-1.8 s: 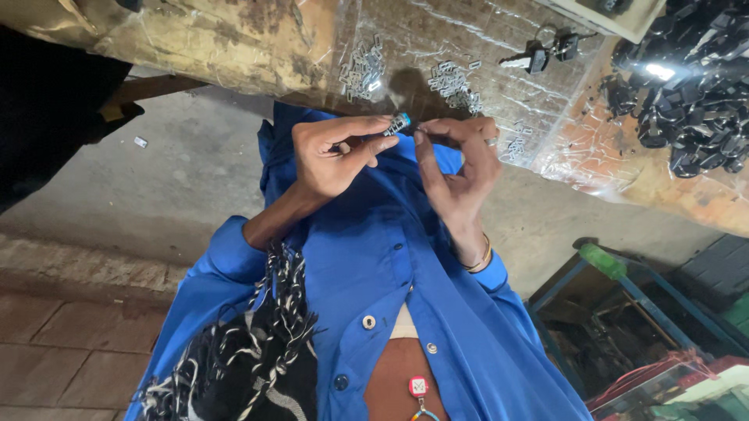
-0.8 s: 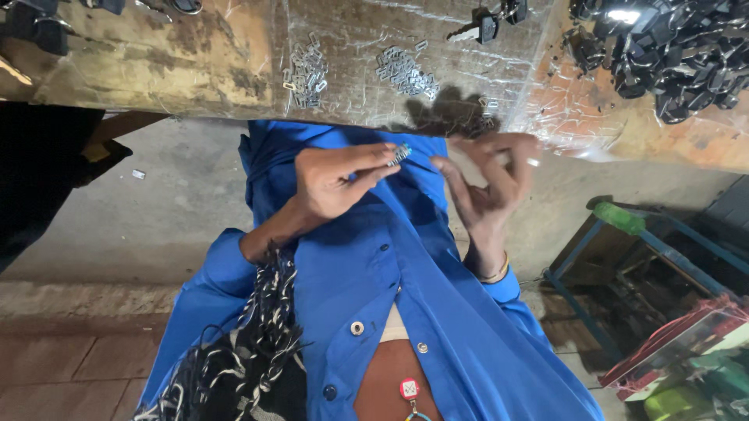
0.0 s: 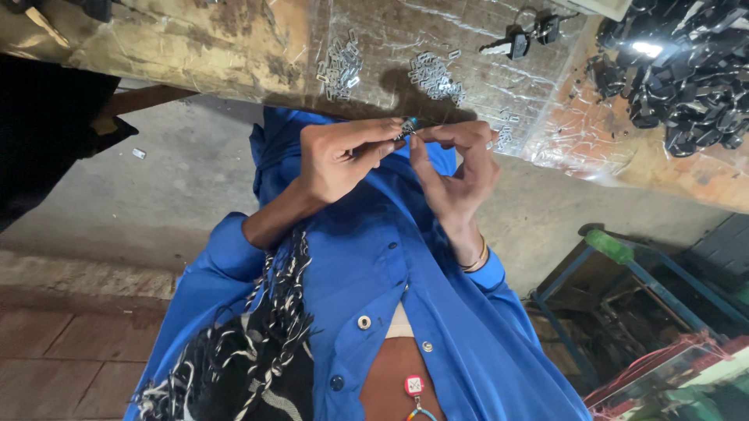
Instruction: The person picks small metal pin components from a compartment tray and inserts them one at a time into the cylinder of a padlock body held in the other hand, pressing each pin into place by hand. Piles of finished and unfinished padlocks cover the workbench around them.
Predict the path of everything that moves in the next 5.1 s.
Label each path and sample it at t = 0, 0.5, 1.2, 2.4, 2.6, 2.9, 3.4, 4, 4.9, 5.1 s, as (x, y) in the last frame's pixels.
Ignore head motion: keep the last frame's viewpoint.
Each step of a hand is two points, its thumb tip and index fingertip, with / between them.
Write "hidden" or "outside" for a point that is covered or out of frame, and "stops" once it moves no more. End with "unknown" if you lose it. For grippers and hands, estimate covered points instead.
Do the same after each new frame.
metal lock cylinder with blue end: (406, 129) (373, 120) (390, 121) (383, 118) (391, 117) (399, 117) (328, 108) (351, 116) (387, 119) (391, 118)
left hand: (390, 144)/(394, 126) (360, 134)/(360, 118) (379, 138)/(376, 121) (373, 136)/(369, 118) (379, 136)/(377, 115) (377, 134)/(381, 116) (325, 126)/(313, 111) (344, 135)/(336, 117) (378, 138)/(374, 118) (375, 137)/(374, 119)
right hand: (413, 140)/(434, 132) (398, 133)/(420, 97) (418, 145)/(425, 141) (427, 163)/(429, 158) (408, 145)/(410, 133) (400, 135)/(412, 118) (373, 130)/(383, 96) (401, 136)/(404, 128) (428, 118)/(430, 109) (400, 136)/(413, 122)

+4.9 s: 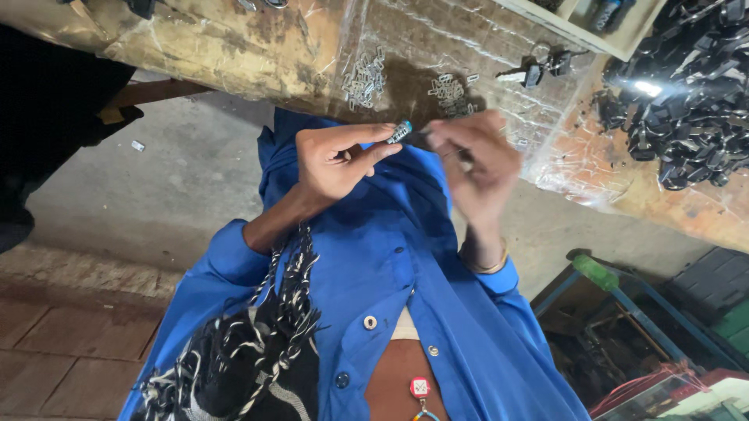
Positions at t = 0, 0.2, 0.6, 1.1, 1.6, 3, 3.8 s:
metal lock cylinder with blue end: (399, 132) (403, 131) (406, 133) (403, 176) (400, 156) hidden hidden
black-headed keys on a ring: (541, 69) (541, 69) (541, 69) (541, 69) (552, 213) hidden hidden
left hand: (388, 149)/(386, 129) (386, 148)/(387, 130) (387, 150)/(389, 135) (391, 177)/(404, 164) (398, 156)/(407, 141) (444, 414)/(521, 384) (573, 1)/outside
right hand: (439, 134)/(442, 126) (410, 149)/(424, 137) (409, 150)/(428, 139) (417, 165)/(427, 143) (526, 181)/(558, 165) (610, 98)/(629, 83) (585, 108)/(593, 98)

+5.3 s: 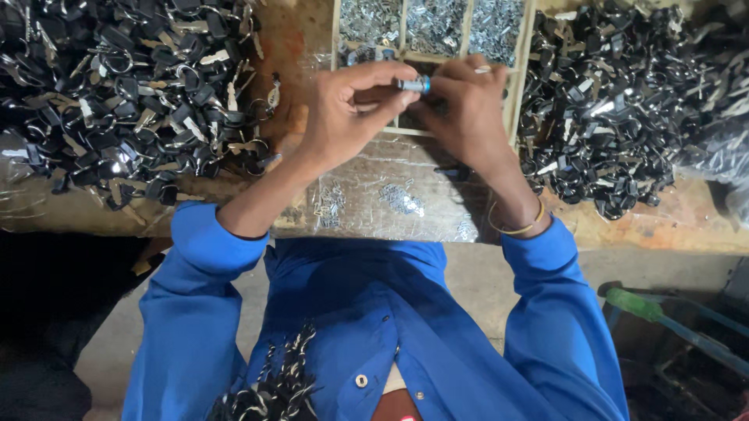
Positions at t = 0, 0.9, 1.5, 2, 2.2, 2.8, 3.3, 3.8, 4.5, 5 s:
metal lock cylinder with blue end: (412, 84) (419, 93) (418, 97) (423, 95) (420, 97) (419, 102) (426, 95) (425, 97) (423, 96) (415, 104)
left hand: (406, 97)/(413, 73) (409, 110)/(410, 88) (415, 109)/(411, 88) (415, 110)/(412, 92) stops
right hand: (420, 107)/(423, 93) (441, 86)/(444, 77) (431, 93)/(430, 83) (445, 90)/(447, 82) (433, 97)/(433, 95) (429, 98)/(427, 93) (448, 86)/(454, 75) (447, 85)/(447, 76) (446, 91)/(447, 82) (426, 107)/(427, 96)

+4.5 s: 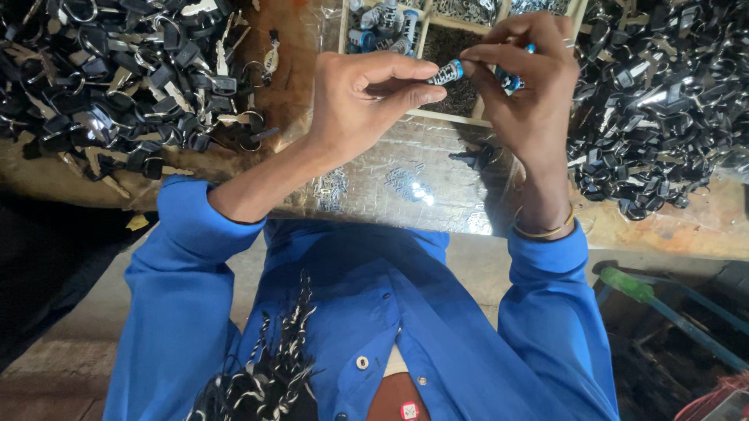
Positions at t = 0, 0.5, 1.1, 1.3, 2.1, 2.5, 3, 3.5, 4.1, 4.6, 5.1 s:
metal lock cylinder with blue end: (446, 74) (436, 83) (443, 79) (440, 78) (448, 75) (447, 78) (441, 80) (450, 81) (444, 81) (449, 74) (386, 138)
left hand: (434, 91)/(432, 69) (433, 93)/(430, 74) (434, 89)/(436, 67) (431, 88)/(431, 68) (432, 87)/(432, 72) (432, 88)/(432, 73) (432, 90)/(432, 75) (433, 92)/(432, 78) (433, 91)/(432, 75) (434, 85)/(430, 71) (391, 114)/(383, 113)
right hand: (472, 68)/(476, 58) (448, 87)/(450, 75) (458, 78)/(462, 71) (450, 76)/(454, 71) (475, 67)/(481, 63) (465, 80)/(467, 69) (460, 84)/(461, 71) (472, 71)/(469, 67) (462, 84)/(449, 65) (498, 124)/(501, 105) (404, 213)/(410, 201)

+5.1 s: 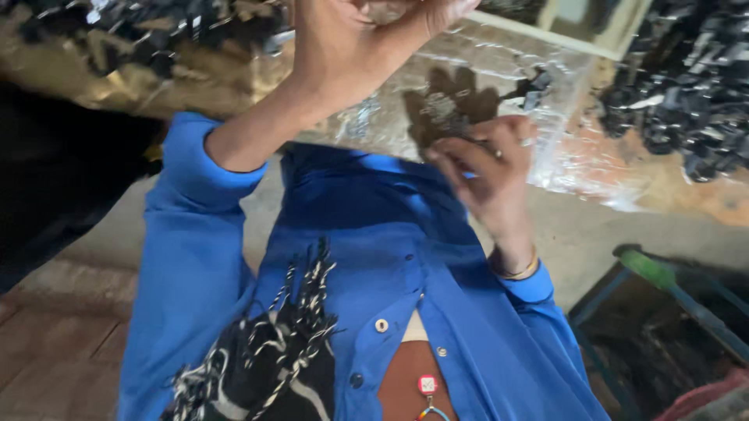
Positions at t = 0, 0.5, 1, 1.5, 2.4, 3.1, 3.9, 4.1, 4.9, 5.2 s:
metal lock cylinder with blue end: (425, 54) (360, 116) (414, 153) (411, 160) (415, 154) (393, 148) (406, 150) (405, 147) (412, 152) (413, 154)
left hand: (438, 15)/(428, 13) (352, 130)/(344, 105) (403, 168)/(404, 150) (399, 170)/(400, 154) (403, 167)/(403, 151) (382, 163)/(379, 148) (395, 166)/(395, 148) (390, 164)/(391, 148) (401, 166)/(398, 151) (401, 169)/(402, 154)
right hand: (433, 154)/(443, 139) (411, 166)/(409, 155) (435, 162)/(450, 156) (469, 163)/(476, 149) (425, 164)/(440, 153) (420, 170)/(436, 143) (418, 162)/(432, 148) (407, 162)/(416, 150) (438, 160)/(448, 150) (421, 167)/(429, 158)

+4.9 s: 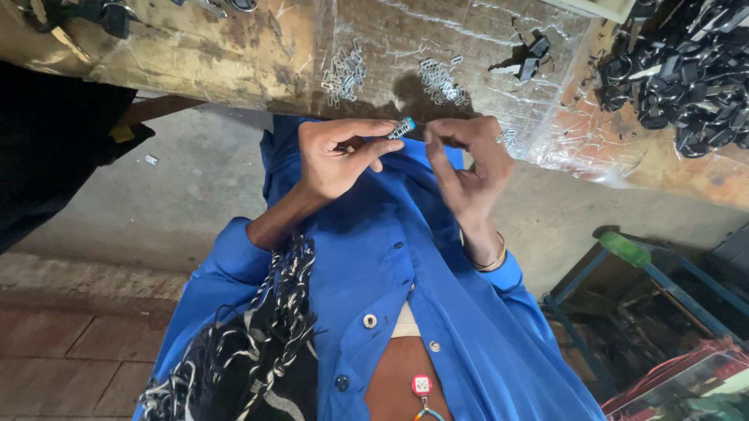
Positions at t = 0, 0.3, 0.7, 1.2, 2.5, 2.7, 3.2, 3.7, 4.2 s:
metal lock cylinder with blue end: (401, 129) (403, 131) (402, 147) (388, 123) (348, 109) (373, 119) (392, 124) (400, 127) (405, 154)
left hand: (390, 145)/(387, 128) (390, 147)/(391, 131) (386, 155)/(388, 141) (378, 141)/(374, 120) (342, 131)/(335, 114) (363, 137)/(356, 120) (382, 142)/(378, 123) (382, 146)/(384, 134) (404, 158)/(409, 142)
right hand: (430, 136)/(440, 126) (412, 144)/(421, 134) (484, 141)/(503, 129) (421, 163)/(429, 156) (386, 134)/(391, 120) (417, 133)/(420, 124) (400, 139)/(420, 129) (400, 148)/(419, 120) (501, 100)/(519, 78)

